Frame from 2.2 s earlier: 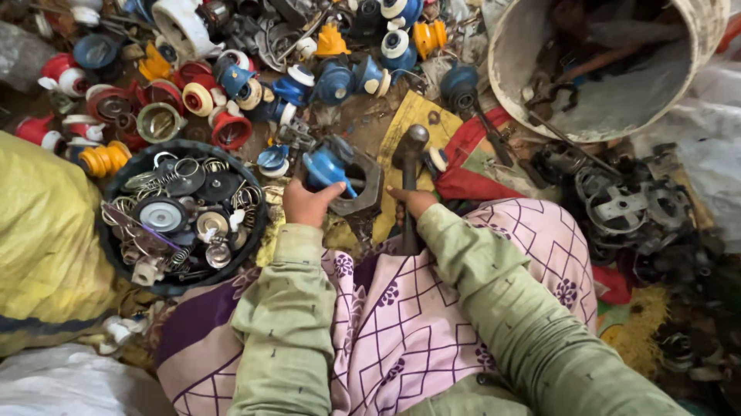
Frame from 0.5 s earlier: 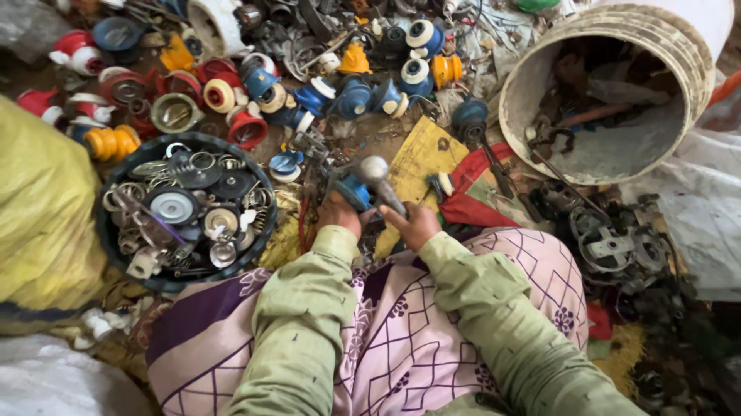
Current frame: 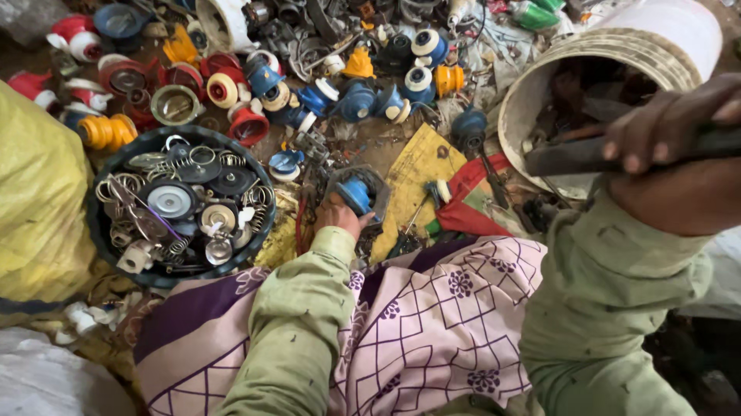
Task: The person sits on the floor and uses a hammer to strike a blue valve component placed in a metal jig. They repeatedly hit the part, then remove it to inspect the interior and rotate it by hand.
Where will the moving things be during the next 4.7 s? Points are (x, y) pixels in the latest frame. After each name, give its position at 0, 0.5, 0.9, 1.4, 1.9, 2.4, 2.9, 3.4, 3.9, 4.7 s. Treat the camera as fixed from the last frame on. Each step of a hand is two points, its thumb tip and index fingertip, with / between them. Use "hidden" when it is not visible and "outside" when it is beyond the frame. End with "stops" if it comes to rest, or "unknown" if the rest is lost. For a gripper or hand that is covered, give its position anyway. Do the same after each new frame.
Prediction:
ball-peen hammer: (683, 144) (426, 187) (629, 112) (414, 182) (414, 204) (404, 222) stops
left hand: (373, 215)/(333, 197) (373, 214)/(332, 197) (304, 177)/(305, 181) (325, 174)/(304, 179) (366, 203)/(318, 183) (355, 210)/(362, 176) (350, 206)/(354, 175) (368, 215)/(362, 177) stops
right hand: (729, 177)/(643, 151) (420, 189)/(420, 211) (563, 166)/(539, 150) (403, 190)/(412, 212) (393, 222)/(408, 231) (409, 191)/(406, 187) (377, 238)/(395, 177) (369, 235)/(382, 183) (384, 222)/(378, 188) (385, 225)/(379, 190)

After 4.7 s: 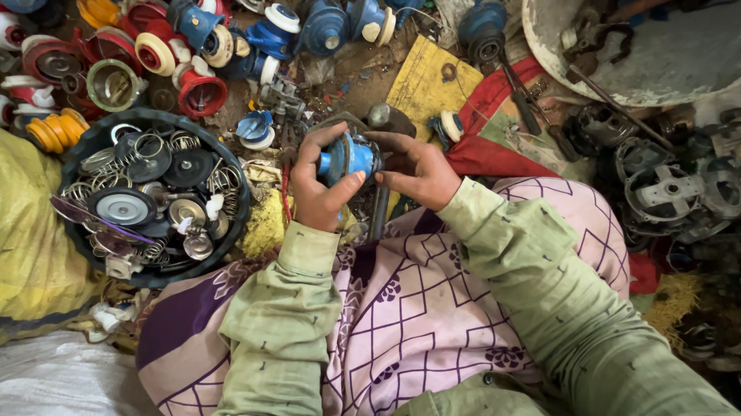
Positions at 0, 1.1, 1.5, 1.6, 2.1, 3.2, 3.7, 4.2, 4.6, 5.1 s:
left hand: (359, 176)/(343, 128) (358, 177)/(342, 129) (366, 181)/(351, 134) (365, 181)/(351, 135) (363, 179)/(351, 139) (356, 178)/(350, 138) (335, 167)/(342, 138) (322, 164)/(329, 130) (325, 164)/(331, 130) (309, 153)/(326, 130)
right hand: (380, 179)/(369, 135) (377, 183)/(367, 138) (378, 192)/(369, 141) (377, 194)/(368, 145) (385, 181)/(372, 146) (374, 180)/(372, 149) (384, 165)/(376, 145) (460, 179)/(374, 118) (478, 176)/(376, 115) (390, 166)/(377, 133)

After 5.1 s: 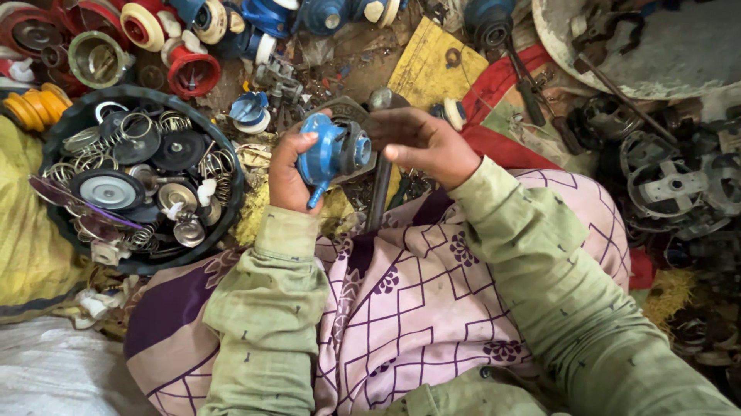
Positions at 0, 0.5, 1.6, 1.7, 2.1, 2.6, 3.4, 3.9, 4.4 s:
blue gas regulator valve: (332, 151) (341, 154) (337, 148) (338, 149) (343, 147) (348, 150) (365, 163) (343, 152) (330, 151)
left hand: (305, 137)/(323, 113) (319, 142)/(330, 118) (338, 153)/(327, 108) (340, 155)/(329, 110) (359, 162)/(341, 115) (362, 165)/(349, 116) (384, 180)/(371, 128) (353, 168)/(340, 116) (326, 174)/(320, 112)
right hand: (390, 153)/(376, 118) (365, 182)/(367, 128) (372, 169)/(369, 113) (375, 164)/(371, 110) (373, 165)/(369, 122) (376, 159)/(375, 125) (382, 141)/(386, 128) (409, 128)/(379, 107) (520, 160)/(374, 101)

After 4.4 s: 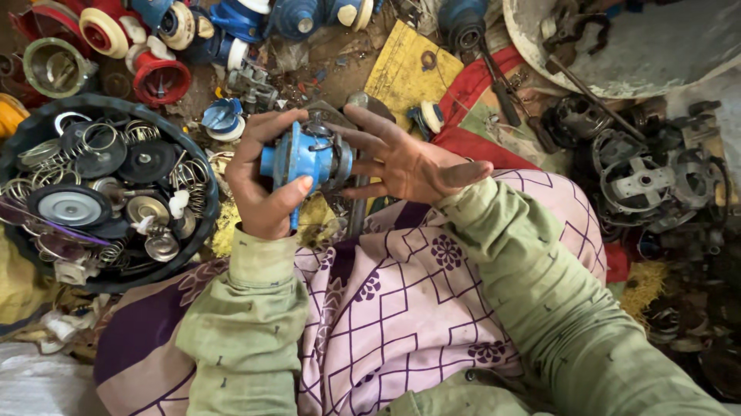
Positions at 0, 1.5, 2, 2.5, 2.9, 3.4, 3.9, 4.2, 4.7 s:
blue gas regulator valve: (306, 159) (322, 161) (291, 146) (341, 155) (330, 148) (332, 173) (384, 178) (367, 187) (327, 170)
left hand: (303, 183)/(294, 119) (335, 180)/(313, 124) (305, 152)/(268, 105) (358, 177)/(305, 109) (347, 171)/(309, 119) (310, 154)/(310, 164) (364, 219)/(331, 168) (372, 222)/(337, 178) (331, 189)/(297, 170)
right hand: (494, 165)/(350, 107) (370, 153)/(346, 131) (376, 128)/(353, 122) (410, 93)/(383, 103) (391, 105)/(383, 111) (356, 161)/(347, 142) (402, 139)/(375, 147) (378, 155)/(364, 152) (360, 144)/(370, 152)

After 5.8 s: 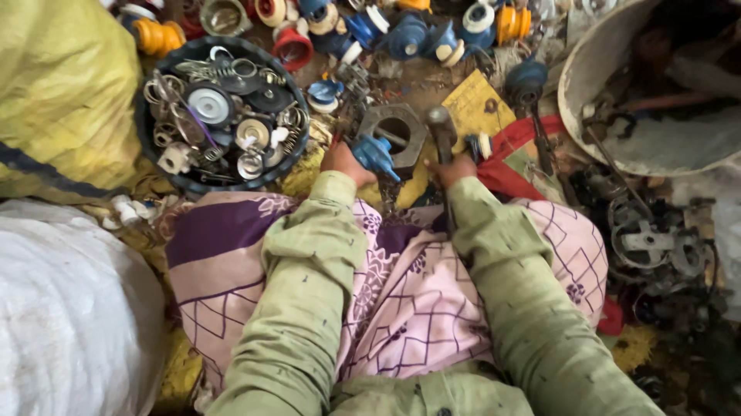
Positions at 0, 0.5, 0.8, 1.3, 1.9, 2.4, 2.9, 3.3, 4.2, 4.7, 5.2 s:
blue gas regulator valve: (373, 156) (385, 152) (382, 155) (385, 152) (381, 153) (381, 147) (378, 151) (368, 153) (378, 146) (378, 149) (386, 148)
ball-peen hammer: (445, 150) (557, 133) (426, 156) (554, 132) (599, 128) (429, 167) (458, 154) (474, 144) (434, 164) (406, 166) (656, 146)
left hand: (375, 178)/(352, 156) (384, 176)/(362, 161) (385, 175)/(361, 158) (385, 173)/(363, 166) (381, 173)/(360, 166) (385, 168)/(355, 142) (380, 174)/(361, 158) (369, 172)/(336, 131) (380, 171)/(356, 134) (383, 170)/(357, 151) (387, 167)/(359, 146)
right hand: (414, 155)/(431, 170) (546, 158)/(529, 166) (428, 158)/(439, 182) (502, 154)/(496, 160) (568, 169)/(532, 158) (433, 165)/(439, 184) (437, 165)/(439, 177) (480, 150)/(471, 178) (434, 160)/(441, 177) (410, 169)/(424, 190) (663, 178)/(595, 161)

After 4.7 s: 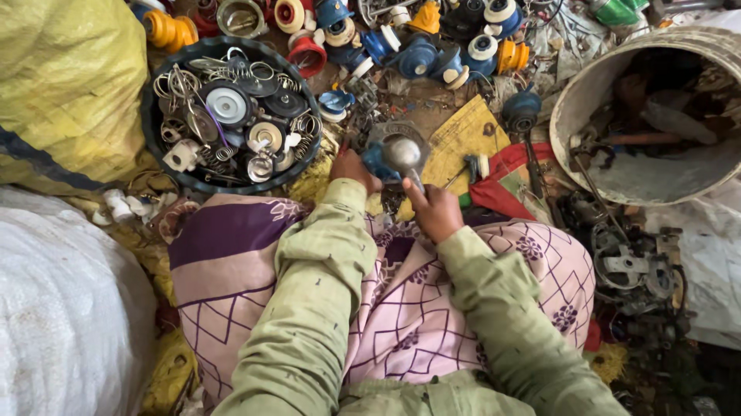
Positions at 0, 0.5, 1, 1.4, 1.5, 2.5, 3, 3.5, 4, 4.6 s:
blue gas regulator valve: (376, 162) (384, 162) (382, 164) (380, 165) (381, 166) (361, 146) (301, 118) (310, 115) (322, 126) (343, 123)
ball-peen hammer: (415, 183) (666, 186) (463, 165) (725, 174) (634, 162) (462, 200) (472, 253) stops
hexagonal metal jig: (397, 148) (397, 148) (397, 148) (397, 148) (397, 148) (397, 148) (397, 148) (387, 172) (415, 128) (421, 120)
left hand: (381, 183)/(356, 162) (384, 181)/(358, 157) (382, 182)/(361, 159) (382, 186)/(355, 161) (381, 183)/(354, 159) (366, 161)/(357, 156) (312, 137)/(315, 133) (318, 133)/(323, 132) (329, 143)/(334, 145) (347, 143)/(349, 145)
right hand: (410, 184)/(421, 206) (662, 213)/(601, 194) (458, 150)/(453, 180) outside (559, 168)/(534, 158) (435, 203)/(458, 171) (415, 180)/(434, 146) (373, 168)/(357, 156) (412, 134)/(424, 105) (421, 148)/(439, 131)

